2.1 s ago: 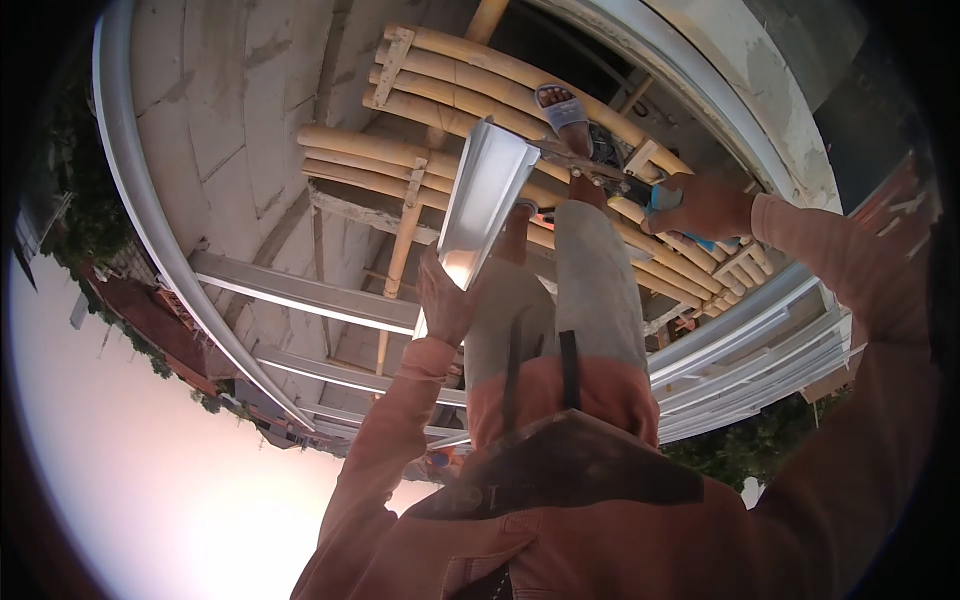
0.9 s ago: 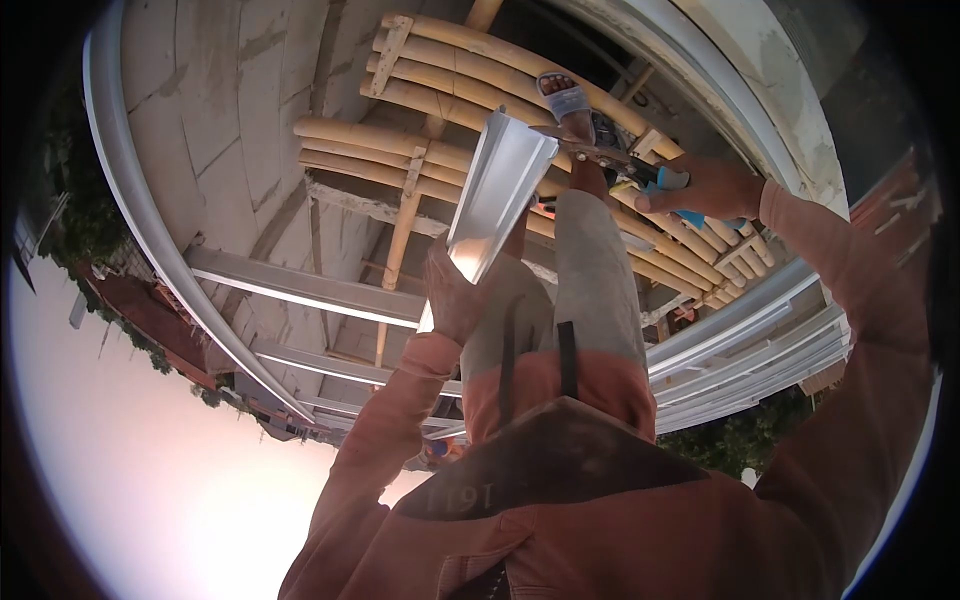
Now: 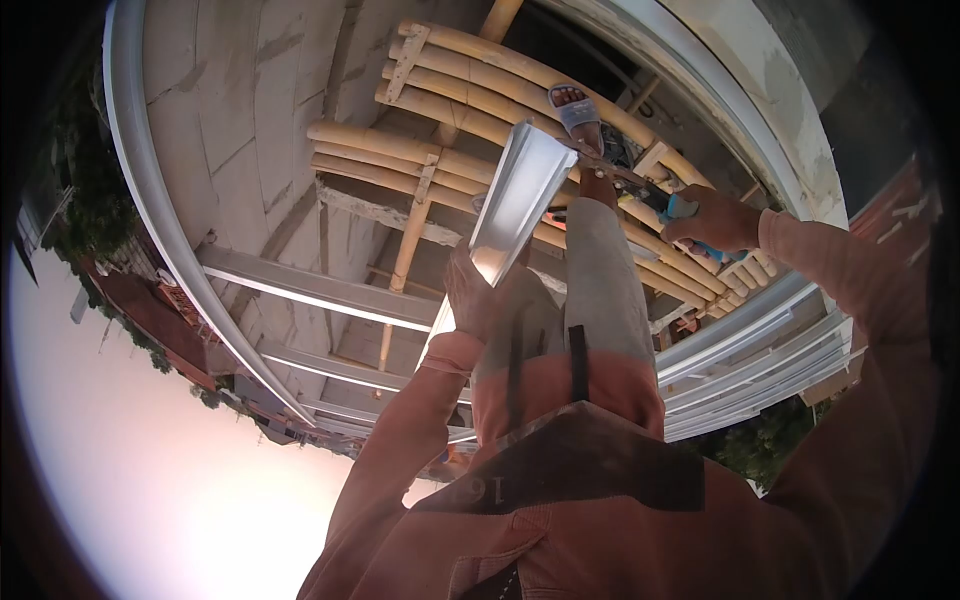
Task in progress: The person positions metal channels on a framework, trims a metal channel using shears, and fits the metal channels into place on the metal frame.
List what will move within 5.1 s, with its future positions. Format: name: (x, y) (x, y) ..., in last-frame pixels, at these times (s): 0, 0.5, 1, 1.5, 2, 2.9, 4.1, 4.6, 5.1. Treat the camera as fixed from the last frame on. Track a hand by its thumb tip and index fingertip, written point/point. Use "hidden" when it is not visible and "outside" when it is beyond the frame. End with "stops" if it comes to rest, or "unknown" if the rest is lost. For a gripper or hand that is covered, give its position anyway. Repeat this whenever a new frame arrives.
blue-handled metal shears: (653, 198) (682, 146) (656, 227) (645, 213) (656, 144) (680, 252) (703, 235) (611, 174) hidden
long silver metal channel: (490, 255) (498, 259) (497, 262) (499, 262) (497, 266) (491, 283) (521, 284) (532, 333) (550, 361)
left hand: (519, 270)/(466, 240) (522, 277)/(473, 241) (512, 282)/(469, 243) (517, 281)/(471, 241) (516, 283)/(470, 244) (522, 294)/(469, 258) (431, 347)/(451, 336) (462, 349)/(437, 342) (438, 350)/(448, 352)
right hand: (669, 239)/(676, 228) (716, 201)/(727, 205) (690, 280)/(681, 286) (640, 237)/(656, 252) (688, 194)/(713, 194) (675, 311)/(675, 284) (684, 259)/(701, 227) (557, 109)/(553, 91) (555, 112)/(549, 95)

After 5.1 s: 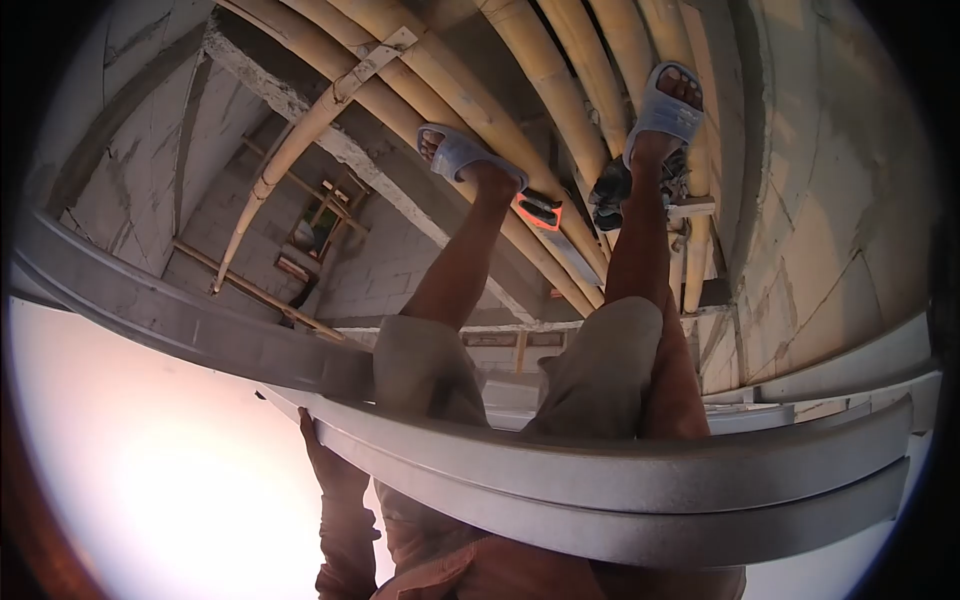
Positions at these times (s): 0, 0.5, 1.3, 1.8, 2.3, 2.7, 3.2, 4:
long silver metal channel: (502, 477) (469, 353) outside hidden hidden hidden hidden hidden
left hand: (321, 422)/(328, 401) (281, 400)/(312, 381) outside/(233, 567) unknown
right hand: (658, 96)/(675, 75) (683, 582)/(702, 579) outside unknown

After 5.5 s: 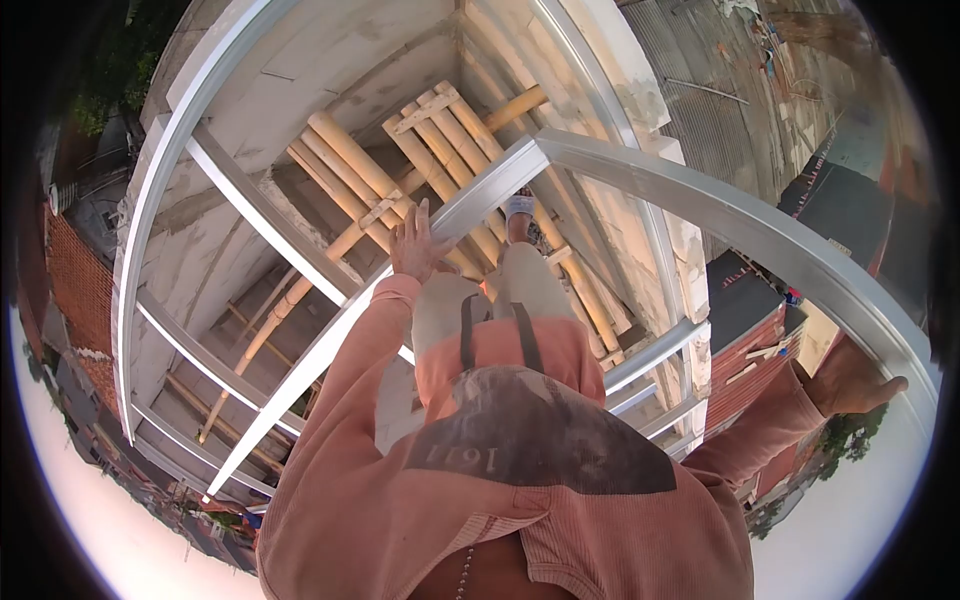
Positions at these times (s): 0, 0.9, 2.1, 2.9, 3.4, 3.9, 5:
long silver metal channel: (533, 151) (511, 194) (459, 321) (410, 352) (355, 336) (368, 305) (440, 182)
left hand: (455, 246)/(428, 204) (426, 257)/(430, 211) (483, 272)/(481, 249) (527, 278)/(526, 245) (502, 322)/(505, 282) (476, 266)/(476, 222) (428, 184)/(416, 187)

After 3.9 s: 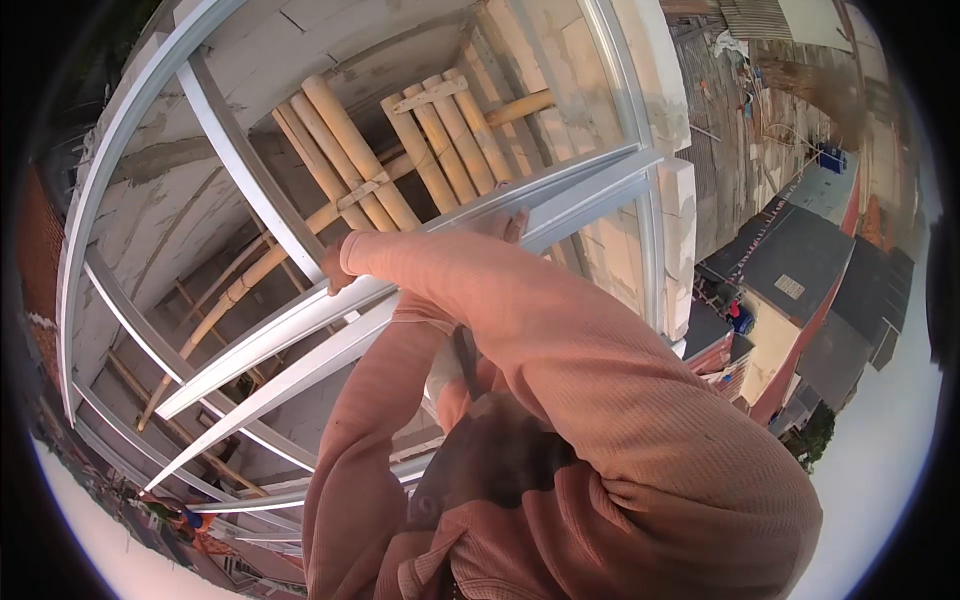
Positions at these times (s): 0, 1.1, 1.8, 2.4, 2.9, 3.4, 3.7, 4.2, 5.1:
blue-handled metal shears: hidden (531, 260) (531, 260) (531, 260) (533, 261) (600, 262) (607, 263) (661, 228) (700, 172)
long silver metal channel: (375, 297) (475, 167) (476, 159) (462, 121) (464, 128) (492, 179) (500, 178) (466, 168) (500, 180)
left hand: (517, 265)/(519, 216) (469, 166)/(450, 167) (480, 172)/(460, 165) (468, 165)/(440, 145) (473, 169)/(441, 148) (489, 192)/(476, 160) (496, 199)/(490, 166) (460, 157)/(446, 153) (491, 180)/(480, 168)
right hand: (331, 297)/(343, 274) (565, 268)/(564, 265) (542, 288)/(537, 289) (518, 274)/(526, 278) (520, 278)/(527, 281) (566, 294)/(558, 299) (567, 301)/(553, 297) (617, 294)/(592, 270) (667, 233)/(627, 212)

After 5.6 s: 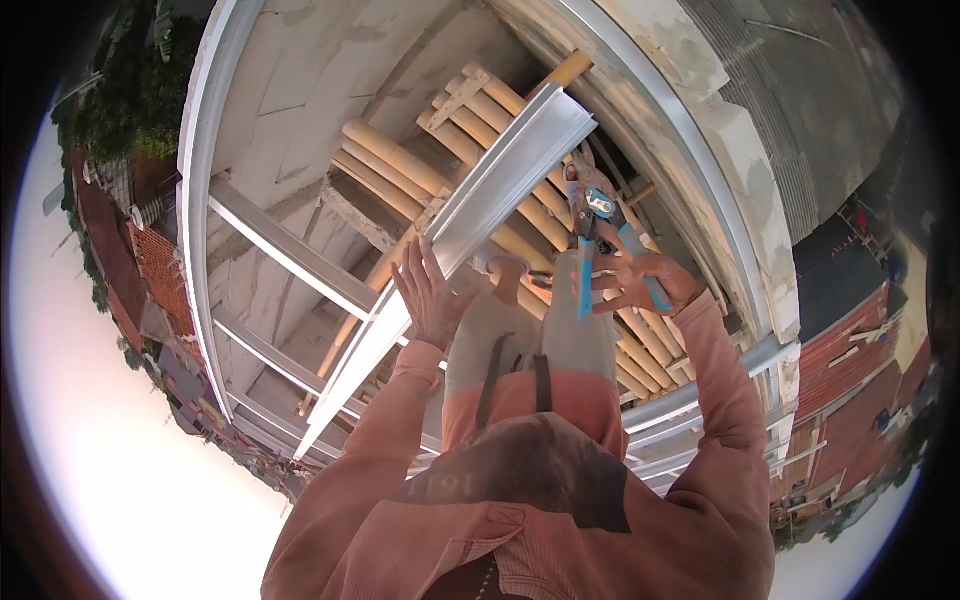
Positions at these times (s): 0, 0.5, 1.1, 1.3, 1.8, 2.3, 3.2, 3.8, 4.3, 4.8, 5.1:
blue-handled metal shears: (598, 210) (638, 227) (663, 239) (587, 295) (557, 322) (667, 289) (676, 278) (596, 316) (688, 416) (734, 498) (724, 497)
long silver metal channel: (442, 252) (444, 252) (458, 254) (459, 257) (402, 280) (402, 298) (413, 297) (403, 303) (378, 349) (375, 368) (378, 371)
left hand: (471, 269)/(427, 233) (446, 289)/(407, 239) (456, 301)/(424, 245) (457, 294)/(428, 237) (407, 327)/(363, 263) (404, 349)/(356, 282) (402, 340)/(367, 278) (397, 348)/(360, 276) (379, 402)/(326, 324) (378, 424)/(328, 349) (377, 427)/(329, 360)
right hand: (626, 272)/(592, 233) (666, 294)/(626, 264) (695, 309)/(646, 291) (629, 347)/(592, 340) (599, 394)/(564, 369) (711, 395)/(661, 321) (718, 357)/(658, 308) (606, 411)/(570, 367) (719, 501)/(648, 431) (753, 573)/(701, 465) (737, 574)/(692, 459)

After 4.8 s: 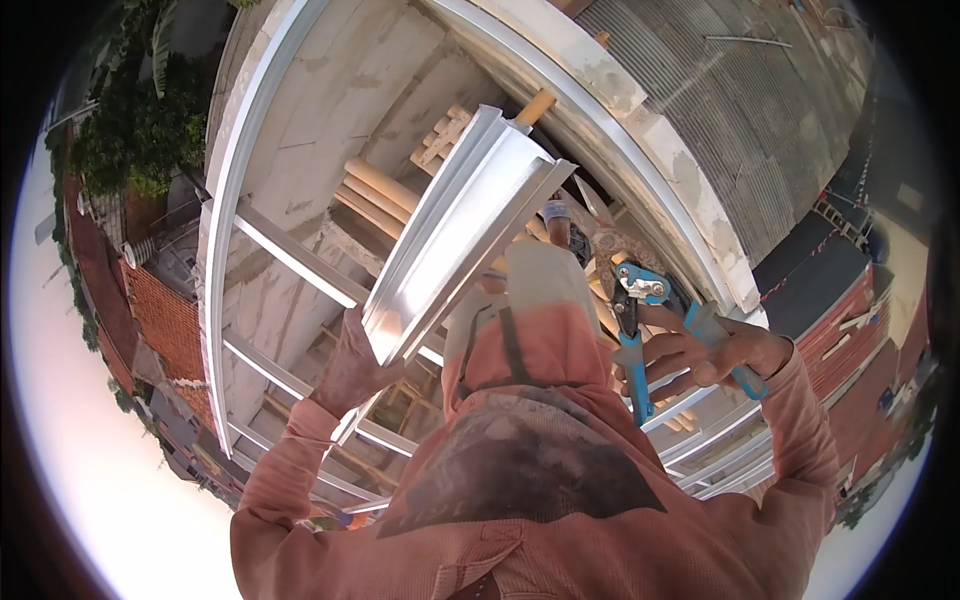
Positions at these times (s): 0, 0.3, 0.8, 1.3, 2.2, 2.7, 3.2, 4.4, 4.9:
blue-handled metal shears: (636, 288) (627, 283) (638, 270) (613, 270) (634, 308) (619, 330) (633, 359) (646, 340) (635, 346)
long silver metal channel: (401, 315) (404, 315) (409, 324) (421, 308) (434, 337) (443, 347) (439, 355) (448, 369) (448, 365)
left hand: (401, 362)/(365, 301) (401, 363)/(367, 307) (410, 371)/(374, 310) (426, 353)/(387, 288) (430, 343)/(417, 313) (480, 298)/(484, 289) (477, 343)/(477, 328) (499, 354)/(489, 325) (495, 349)/(493, 314)
right hand: (702, 378)/(635, 320) (685, 375)/(626, 315) (682, 346)/(644, 301) (613, 314)/(590, 321) (650, 357)/(653, 345) (644, 371)/(619, 377) (652, 388)/(638, 409) (655, 379)/(659, 365) (634, 377)/(634, 367)

